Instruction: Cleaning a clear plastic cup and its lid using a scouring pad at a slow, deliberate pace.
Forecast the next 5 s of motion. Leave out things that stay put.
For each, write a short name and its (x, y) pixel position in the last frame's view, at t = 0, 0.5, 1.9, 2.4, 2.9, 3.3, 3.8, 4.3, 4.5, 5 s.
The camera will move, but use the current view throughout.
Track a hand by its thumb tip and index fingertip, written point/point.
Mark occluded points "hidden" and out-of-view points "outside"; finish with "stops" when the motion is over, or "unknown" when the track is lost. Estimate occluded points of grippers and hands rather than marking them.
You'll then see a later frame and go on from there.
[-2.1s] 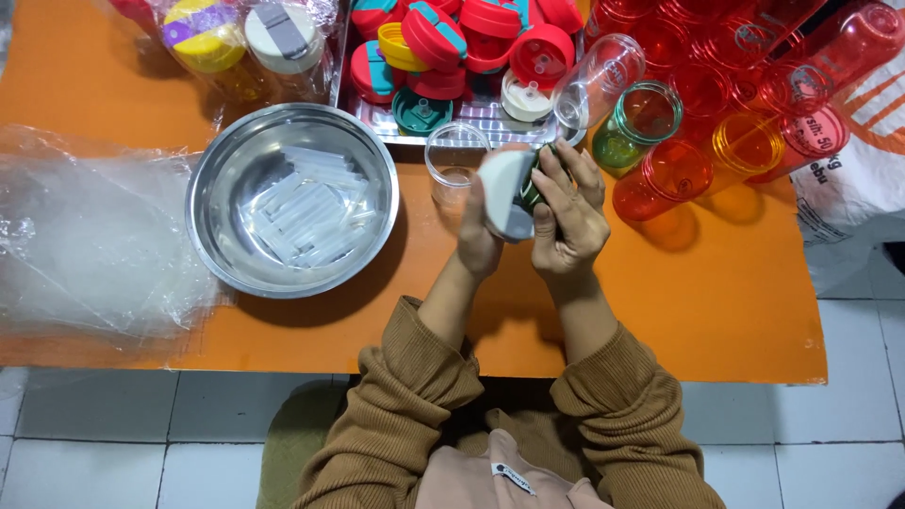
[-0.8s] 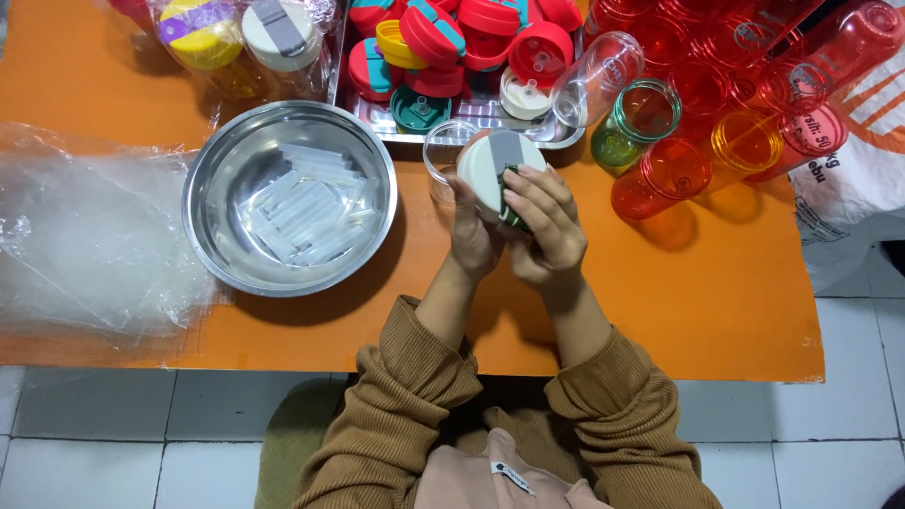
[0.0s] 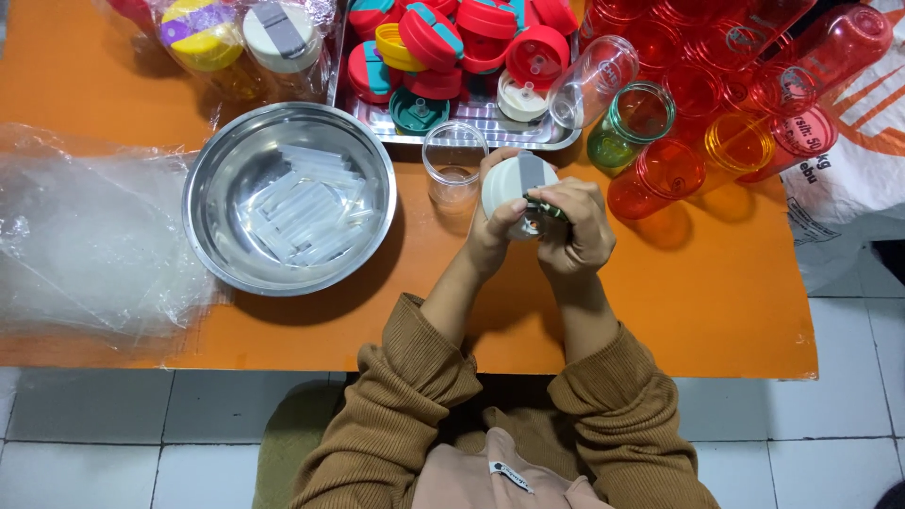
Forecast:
white lid with gray flip cap: (519, 192) (511, 184) (502, 192) (501, 184) (503, 189) (508, 189) (516, 197) (497, 187) (505, 178) (521, 181)
dark green scouring cloth: (543, 211) (551, 202) (530, 211) (552, 190) (537, 192) (560, 193) (571, 190) (531, 237) (531, 238) (538, 234)
left hand: (526, 203)/(520, 148) (492, 182)/(503, 138) (481, 184)/(495, 148) (479, 175)/(490, 145) (483, 179)/(493, 149) (478, 177)/(495, 146) (492, 190)/(504, 150) (457, 181)/(478, 137) (456, 186)/(494, 134) (533, 194)/(538, 152)
right hand: (542, 211)/(538, 195) (552, 226)/(552, 192) (512, 229)/(509, 215) (531, 212)/(530, 190) (521, 218)/(513, 188) (549, 214)/(566, 187) (580, 197)/(579, 172) (528, 228)/(514, 213) (509, 221)/(521, 209) (527, 218)/(532, 201)

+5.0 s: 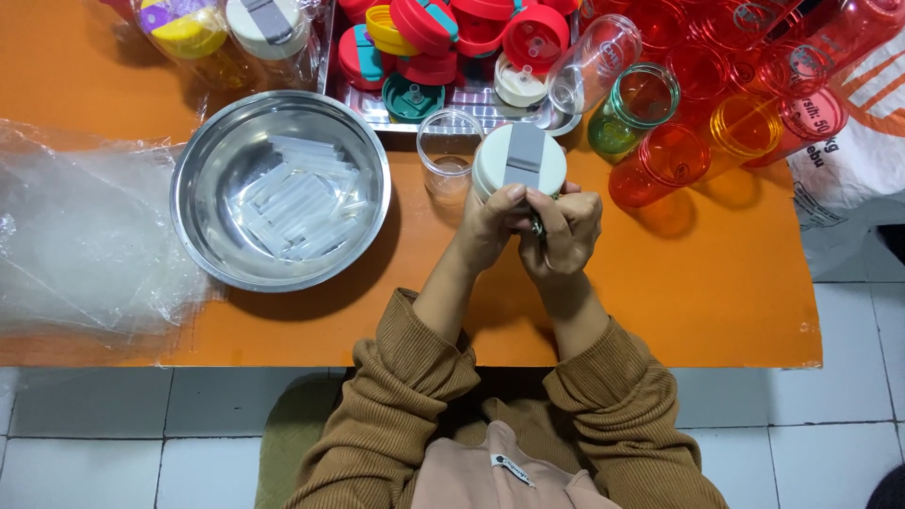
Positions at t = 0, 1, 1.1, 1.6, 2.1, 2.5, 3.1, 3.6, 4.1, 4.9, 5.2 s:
white lid with gray flip cap: (519, 168) (515, 172) (516, 172) (529, 183) (508, 172) (523, 175) (525, 174) (517, 184) (498, 164) (475, 169) (480, 168)
dark green scouring cloth: (536, 223) (533, 230) (533, 228) (572, 211) (533, 245) (550, 227) (577, 199) (539, 167) (509, 182) (506, 188) (517, 197)
left hand: (531, 182)/(536, 138) (535, 207)/(495, 127) (539, 204)/(497, 127) (549, 206)/(514, 133) (504, 192)/(494, 133) (532, 188)/(545, 160) (472, 164)/(511, 126) (483, 168)/(523, 138) (442, 160)/(477, 115) (412, 156)/(465, 117) (424, 156)/(464, 115)
right hand: (525, 207)/(530, 189) (539, 211)/(542, 184) (539, 209)/(543, 186) (591, 199)/(572, 175) (528, 217)/(532, 196) (530, 215)/(535, 192) (593, 185)/(614, 188) (528, 203)/(523, 168) (519, 200)/(497, 188) (514, 206)/(497, 172) (529, 198)/(523, 166)

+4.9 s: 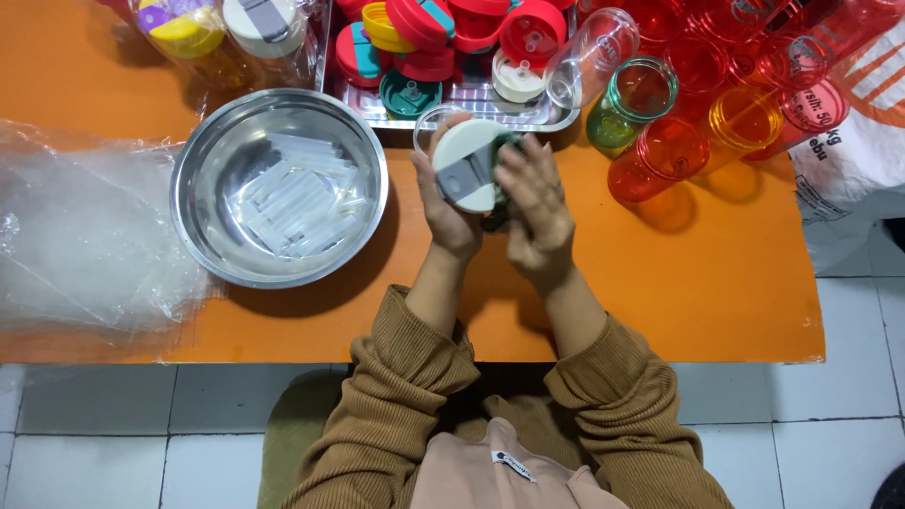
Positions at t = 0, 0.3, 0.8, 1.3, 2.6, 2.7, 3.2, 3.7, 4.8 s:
white lid with gray flip cap: (472, 165) (478, 165) (490, 154) (503, 169) (508, 176) (507, 175) (498, 174) (486, 166) (514, 171)
dark green scouring cloth: (503, 184) (514, 194) (520, 197) (530, 205) (564, 202) (557, 210) (492, 234) (483, 229) (578, 205)
left hand: (409, 154)/(463, 113) (422, 154)/(462, 112) (436, 147)/(458, 100) (462, 166)/(510, 135) (500, 182)/(522, 125) (494, 179)/(522, 130) (445, 160)/(507, 126) (446, 177)/(501, 142) (491, 163)/(483, 127)
right hand: (511, 202)/(494, 168) (526, 194)/(520, 162) (534, 196)/(532, 158) (539, 206)/(540, 172) (606, 183)/(615, 167) (592, 207)/(620, 199) (493, 220)/(500, 196) (480, 234)/(489, 192) (636, 206)/(617, 190)

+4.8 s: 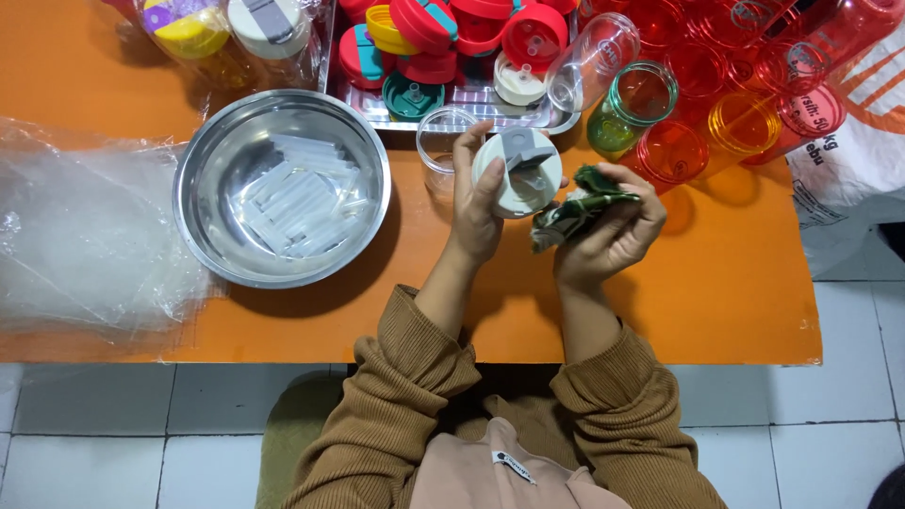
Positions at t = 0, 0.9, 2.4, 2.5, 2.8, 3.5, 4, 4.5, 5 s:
white lid with gray flip cap: (516, 171) (527, 175) (529, 181) (525, 179) (534, 186) (496, 162) (531, 189) (506, 171) (544, 192)
dark green scouring cloth: (580, 205) (554, 207) (554, 201) (548, 202) (558, 197) (523, 216) stops
left hand: (494, 162)/(486, 127) (531, 181)/(512, 136) (537, 195)/(526, 141) (528, 191)/(519, 141) (542, 197)/(537, 146) (490, 163)/(474, 121) (518, 183)/(525, 139) (452, 152)/(498, 128) (560, 188)/(563, 164)
right hand: (638, 206)/(619, 190) (562, 210)/(560, 194) (562, 180)/(566, 200) (564, 180)/(575, 199) (559, 175)/(581, 196) (550, 157)/(562, 129) (555, 201)/(563, 168) (486, 226)/(506, 191) (546, 192)/(549, 191)

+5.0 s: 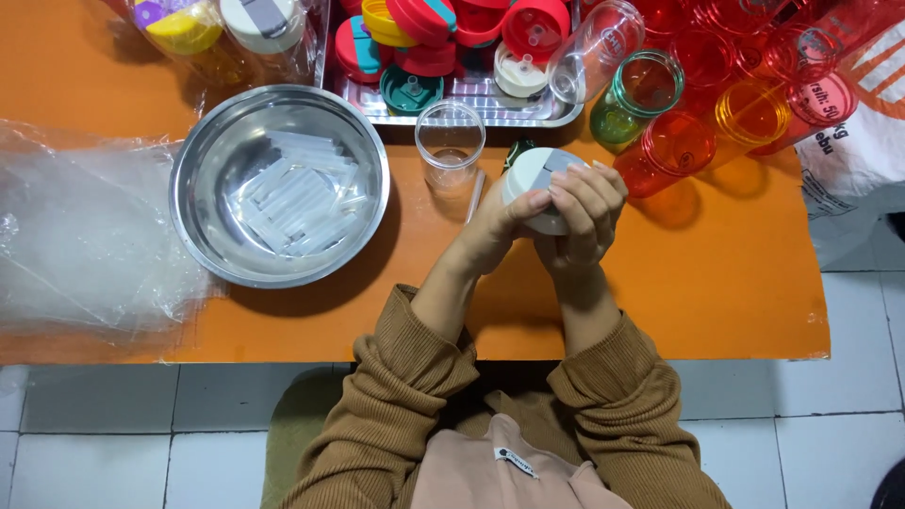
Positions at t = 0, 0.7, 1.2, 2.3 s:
white lid with gray flip cap: (546, 189) (535, 182) (479, 144) (507, 153)
dark green scouring cloth: (518, 151) (518, 180) (519, 193) (502, 184)
left hand: (562, 186)/(565, 160) (537, 183)/(539, 158) (418, 151)/(469, 110) (455, 155)/(515, 132)
right hand: (548, 189)/(551, 189) (507, 212)/(551, 179) (508, 206)/(527, 162) (515, 264)/(508, 206)

